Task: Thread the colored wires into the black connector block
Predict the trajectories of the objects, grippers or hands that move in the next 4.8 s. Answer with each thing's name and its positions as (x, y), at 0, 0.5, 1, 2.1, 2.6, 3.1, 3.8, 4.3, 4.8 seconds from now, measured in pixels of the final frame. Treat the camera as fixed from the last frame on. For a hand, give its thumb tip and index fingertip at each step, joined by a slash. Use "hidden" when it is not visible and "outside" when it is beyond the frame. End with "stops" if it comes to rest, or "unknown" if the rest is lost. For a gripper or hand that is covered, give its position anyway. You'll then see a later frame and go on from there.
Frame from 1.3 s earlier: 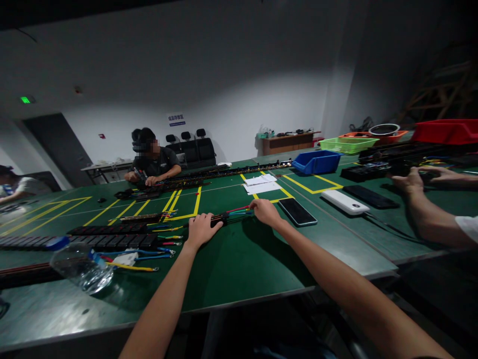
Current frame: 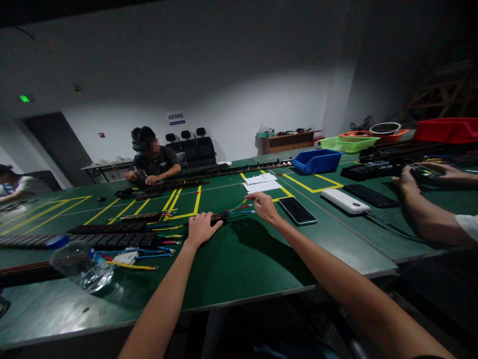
right hand: (256, 200)/(244, 198) (255, 211)/(247, 208) (253, 204)/(241, 195) (255, 210)/(249, 207) (251, 204)/(241, 196) (254, 211)/(249, 209) (253, 210)/(248, 203) (253, 204)/(247, 197) (255, 209)/(249, 207)

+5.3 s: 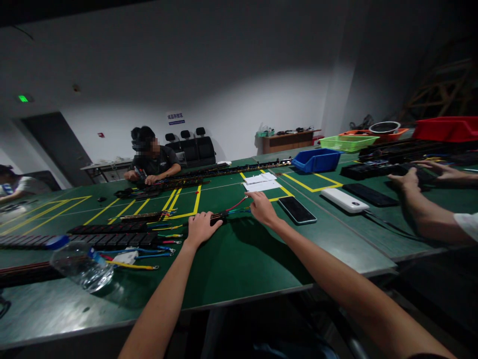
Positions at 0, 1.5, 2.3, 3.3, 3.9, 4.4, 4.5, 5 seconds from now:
right hand: (253, 203)/(244, 194) (256, 207)/(248, 202) (254, 204)/(245, 196) (254, 207)/(247, 200) (255, 202)/(243, 195) (257, 209)/(249, 209) (256, 205)/(248, 203) (256, 206)/(248, 204)

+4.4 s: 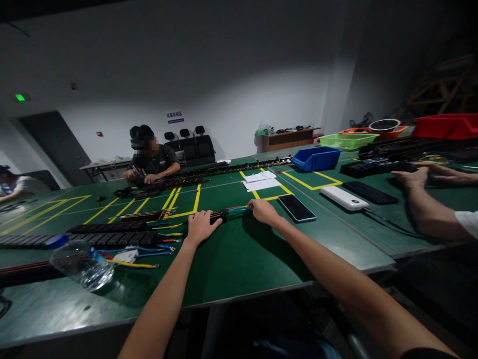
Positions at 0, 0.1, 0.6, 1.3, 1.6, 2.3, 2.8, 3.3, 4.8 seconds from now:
right hand: (256, 208)/(248, 207) (256, 204)/(247, 202) (256, 205)/(248, 202) (255, 202)/(245, 192) (253, 210)/(248, 209) (246, 200)/(246, 202) (246, 198)/(245, 197) (247, 206)/(249, 210) (249, 201)/(242, 191)

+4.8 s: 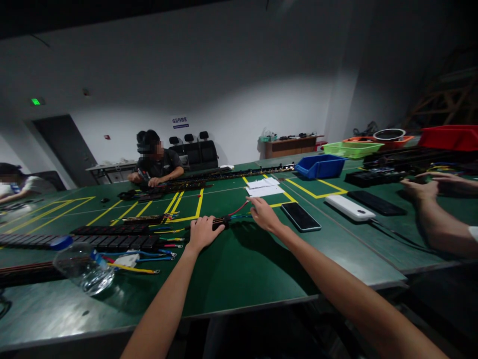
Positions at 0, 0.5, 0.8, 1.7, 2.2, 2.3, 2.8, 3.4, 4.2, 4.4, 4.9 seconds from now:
left hand: (224, 224)/(216, 221) (225, 224)/(216, 222) (224, 224)/(216, 221) (225, 225)/(215, 223) (224, 226)/(216, 224) (224, 226)/(216, 224) (224, 225)/(215, 224) (225, 225)/(217, 220) (217, 223)/(213, 224) (216, 222)/(212, 226) (213, 220)/(213, 228)
right hand: (252, 208)/(245, 197) (250, 214)/(251, 214) (250, 213)/(251, 213) (251, 211)/(251, 209) (253, 211)/(256, 213) (253, 212)/(255, 215) (256, 212)/(257, 211) (252, 216)/(254, 221) (256, 213)/(258, 214) stops

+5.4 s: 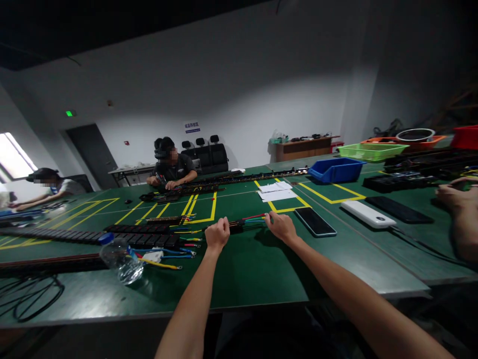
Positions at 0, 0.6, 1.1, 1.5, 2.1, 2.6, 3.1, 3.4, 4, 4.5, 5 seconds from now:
left hand: (226, 219)/(227, 228) (237, 224)/(231, 221) stops
right hand: (266, 215)/(269, 220) (269, 214)/(273, 224) (273, 212)/(275, 221) (268, 206)/(267, 215) (269, 215)/(269, 219) (269, 211)/(268, 213) (267, 212)/(266, 216) (267, 211)/(261, 205) (271, 217)/(266, 214) (268, 213)/(264, 208) (274, 218)/(271, 219)

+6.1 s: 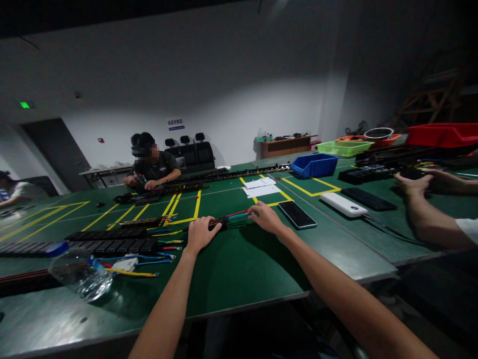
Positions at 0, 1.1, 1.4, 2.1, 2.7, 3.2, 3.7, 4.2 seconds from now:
right hand: (250, 217)/(248, 215) (252, 209)/(248, 208) (252, 210)/(244, 202) (255, 215)/(251, 209) stops

